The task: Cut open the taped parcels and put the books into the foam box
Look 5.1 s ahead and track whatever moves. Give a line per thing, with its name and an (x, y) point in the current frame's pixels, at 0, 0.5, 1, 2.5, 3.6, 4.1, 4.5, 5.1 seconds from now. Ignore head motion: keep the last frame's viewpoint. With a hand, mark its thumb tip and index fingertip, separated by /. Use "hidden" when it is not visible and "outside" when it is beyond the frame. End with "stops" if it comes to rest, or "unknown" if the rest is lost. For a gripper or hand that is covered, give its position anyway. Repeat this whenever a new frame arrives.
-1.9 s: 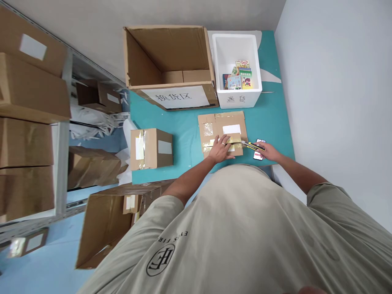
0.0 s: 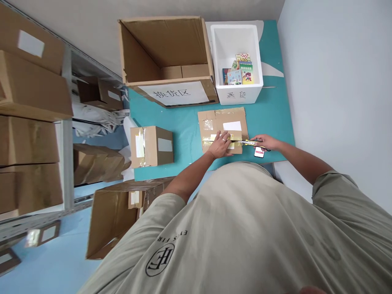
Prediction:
right hand: (250, 146)/(248, 142) (251, 146)/(248, 142) (250, 147)/(246, 142) (249, 145)/(249, 143) (249, 146)/(253, 149) (245, 146)/(251, 150) (246, 147)/(251, 151) (251, 148)/(254, 151)

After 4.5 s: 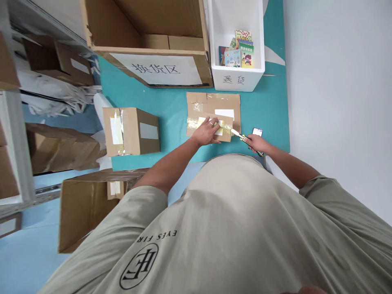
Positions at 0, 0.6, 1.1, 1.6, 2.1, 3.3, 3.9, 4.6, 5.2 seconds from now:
yellow and black utility knife: (247, 140) (250, 140) (248, 138) (247, 141) (248, 140) (244, 132) (244, 134) (244, 137) (241, 139)
left hand: (220, 143)/(221, 129) (220, 143)/(221, 128) (223, 129)/(218, 131) (219, 130)/(219, 124) (221, 128)/(227, 126) (229, 143)/(227, 130) (228, 144)/(228, 131) (227, 146)/(229, 134) (226, 146)/(226, 135)
right hand: (242, 139)/(246, 144) (247, 141)/(250, 144) (244, 136)/(247, 140) (243, 137)/(247, 142) (243, 139)/(247, 142) (239, 135)/(244, 136) (237, 137)/(243, 137) (235, 140)/(244, 140) (235, 140)/(241, 144)

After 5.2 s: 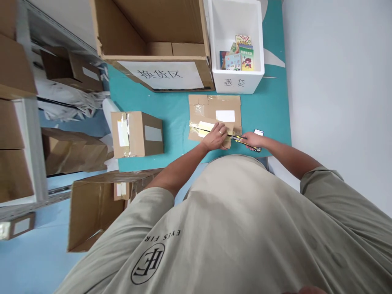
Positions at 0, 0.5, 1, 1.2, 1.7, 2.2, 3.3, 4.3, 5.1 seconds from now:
small taped cardboard parcel: (211, 133) (209, 132) (207, 131) (207, 130) (208, 130) (208, 131) hidden (195, 145) (197, 146)
yellow and black utility knife: (243, 140) (241, 140) (242, 143) (243, 144) (254, 141) (243, 131) (239, 133) (228, 138) (232, 135)
left hand: (227, 148)/(228, 136) (226, 148)/(226, 137) (223, 146)/(224, 136) (223, 145)/(222, 136) (216, 146)/(222, 136) (217, 144)/(223, 138) unknown
right hand: (236, 141)/(242, 145) (238, 142)/(241, 145) (236, 143)/(240, 146) (238, 144)/(241, 147) (252, 141)/(253, 145) (239, 131)/(241, 132) (235, 135)/(235, 133) (230, 140)/(228, 139) (236, 139)/(234, 136)

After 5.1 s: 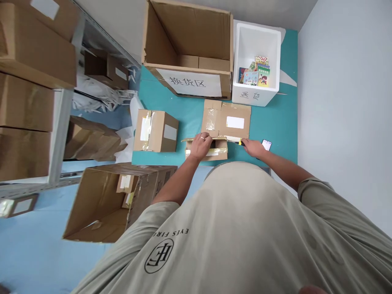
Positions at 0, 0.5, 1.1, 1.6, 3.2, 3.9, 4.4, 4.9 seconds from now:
small taped cardboard parcel: (206, 149) (206, 151) (205, 149) (205, 145) (210, 149) (217, 147) stops
yellow and black utility knife: (241, 142) (239, 149) (240, 150) (237, 153) (246, 155) (244, 160) stops
left hand: (208, 140)/(211, 140) (221, 158)/(215, 148) (217, 160)/(217, 152) (218, 155)/(216, 150) (204, 159)/(198, 137) (207, 150)/(206, 130) (190, 142)/(191, 128) (197, 155)/(201, 142)
right hand: (244, 146)/(242, 143) (236, 152)/(235, 152) (235, 152)/(235, 153) (232, 156)/(233, 157) (246, 152)/(248, 147) (218, 152)/(231, 133) unknown

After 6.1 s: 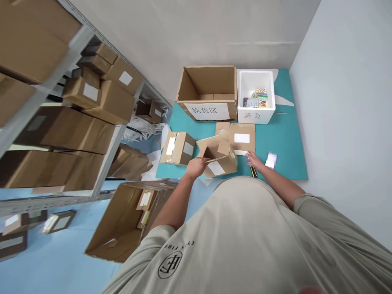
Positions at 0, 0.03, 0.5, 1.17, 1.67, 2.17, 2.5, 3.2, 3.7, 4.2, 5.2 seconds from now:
small taped cardboard parcel: (217, 157) (217, 156) (222, 149) (223, 161) (218, 157) (218, 146) (219, 146) (223, 150) stops
yellow and black utility knife: (252, 168) (252, 168) (252, 168) (252, 168) (252, 168) (252, 168) (255, 166) (235, 149) (207, 151) (206, 150) (209, 148)
left hand: (209, 162)/(210, 161) (208, 161)/(210, 161) (215, 152)/(202, 159) (223, 147)/(215, 137) (206, 159)/(200, 152) (213, 162)/(199, 137) (210, 164)/(201, 138) (214, 167)/(205, 142) stops
right hand: (244, 153)/(245, 151) (245, 154)/(246, 151) (247, 146)/(247, 142) (242, 157)/(238, 158) (239, 151)/(238, 150) (247, 157)/(250, 153) (257, 174)/(261, 170) (240, 152)/(243, 153) (220, 153)/(221, 152) (216, 152)/(220, 150) (222, 149)/(226, 148)

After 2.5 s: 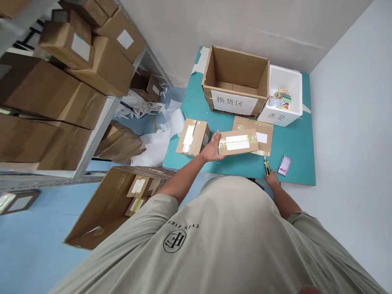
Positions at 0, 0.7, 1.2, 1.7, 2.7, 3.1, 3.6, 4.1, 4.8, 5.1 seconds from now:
small taped cardboard parcel: (238, 142) (241, 146) (242, 145) (243, 145) (242, 147) (245, 147) (241, 146) (237, 147) stops
yellow and black utility knife: (267, 167) (262, 150) (233, 147) (233, 145) (238, 144) (260, 143) (273, 143) (278, 166) (283, 164) (282, 159)
left hand: (227, 159)/(220, 130) (230, 162)/(222, 135) (233, 162)/(224, 134) (232, 161)/(226, 134) (230, 161)/(226, 135) (230, 162)/(226, 136) (231, 162)/(223, 135) (230, 163)/(217, 136) (233, 154)/(215, 134) (244, 146)/(238, 132)
right hand: (266, 174)/(270, 171) (262, 152)/(263, 153) (240, 150)/(240, 149) (237, 148)/(239, 147) (245, 146)/(247, 146) (267, 145)/(269, 145) (278, 146)/(279, 144) (273, 163)/(274, 165) (279, 170)/(280, 164) (273, 162)/(273, 159)

